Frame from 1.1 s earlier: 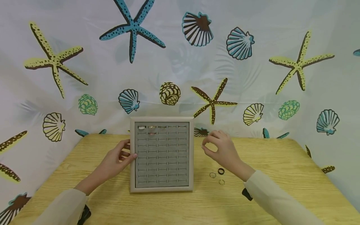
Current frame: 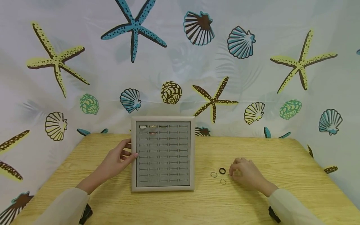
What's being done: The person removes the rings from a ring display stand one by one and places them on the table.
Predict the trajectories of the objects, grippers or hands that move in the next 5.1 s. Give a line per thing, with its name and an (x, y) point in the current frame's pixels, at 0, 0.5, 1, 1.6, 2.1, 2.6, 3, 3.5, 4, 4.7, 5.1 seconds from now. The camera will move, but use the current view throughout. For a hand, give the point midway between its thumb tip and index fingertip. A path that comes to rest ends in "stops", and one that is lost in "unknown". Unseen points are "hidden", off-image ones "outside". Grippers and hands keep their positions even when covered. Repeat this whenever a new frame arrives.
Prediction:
thin dark metal ring: (163, 126) (163, 126) (163, 126) (163, 126) (163, 126) (163, 126) (163, 126) (163, 126) (163, 127) (163, 127) (171, 130)
right hand: (216, 170) (216, 173) (213, 167) (199, 149) (183, 141) (168, 134) (160, 130) (157, 127) (156, 126) (157, 127) (165, 128)

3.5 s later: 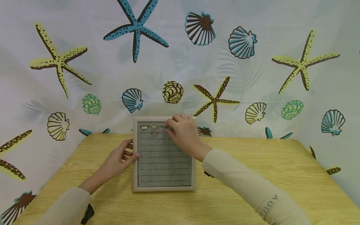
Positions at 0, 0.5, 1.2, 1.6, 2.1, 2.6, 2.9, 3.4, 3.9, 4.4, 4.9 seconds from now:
thin dark metal ring: (164, 127) (164, 126) (164, 126) (172, 129) (196, 135) (207, 153) (212, 160) (215, 168) stops
right hand: (158, 126) (158, 125) (159, 126) (166, 127) (187, 135) (197, 149) (201, 156) (203, 163) (203, 163) (202, 162) (200, 150)

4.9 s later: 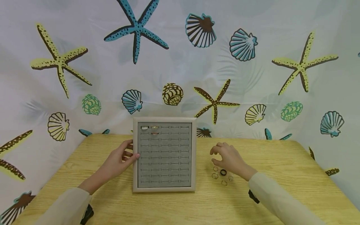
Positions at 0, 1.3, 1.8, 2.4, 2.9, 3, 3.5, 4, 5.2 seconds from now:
rose gold ring: (155, 134) (155, 134) (155, 134) (155, 134) (155, 134) (155, 134) (155, 134) (157, 135) (214, 151)
right hand: (199, 153) (169, 133) (155, 134) (149, 132) (149, 131) (149, 132) (149, 132) (153, 133) (203, 148)

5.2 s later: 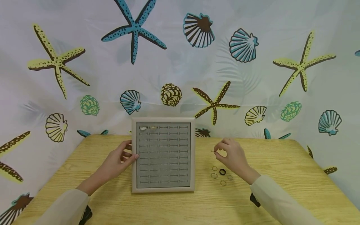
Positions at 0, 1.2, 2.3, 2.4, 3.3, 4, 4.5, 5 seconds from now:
rose gold ring: (213, 151) (225, 166) (226, 167) (226, 167) hidden hidden hidden hidden
right hand: (202, 148) (212, 162) (199, 142) (198, 141) (169, 133) (150, 129) (147, 126) (147, 126)

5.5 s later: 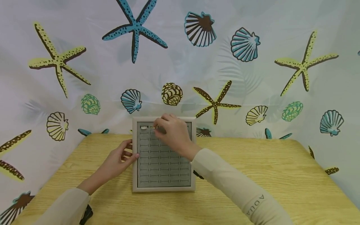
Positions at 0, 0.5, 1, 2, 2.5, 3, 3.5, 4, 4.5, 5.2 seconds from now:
gold ring: (154, 128) (160, 129) (181, 135) (215, 168) (216, 182) stops
right hand: (148, 126) (154, 128) (173, 133) (202, 163) (204, 176) (203, 178) (202, 175) (197, 161) (187, 146) (166, 137)

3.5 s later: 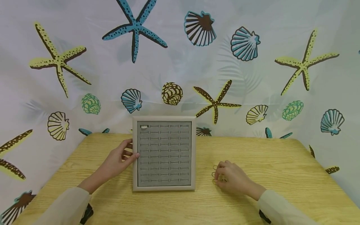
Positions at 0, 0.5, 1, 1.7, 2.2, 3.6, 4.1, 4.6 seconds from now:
right hand: (203, 175) (197, 160) (187, 145) (166, 137) (151, 132) (138, 125) stops

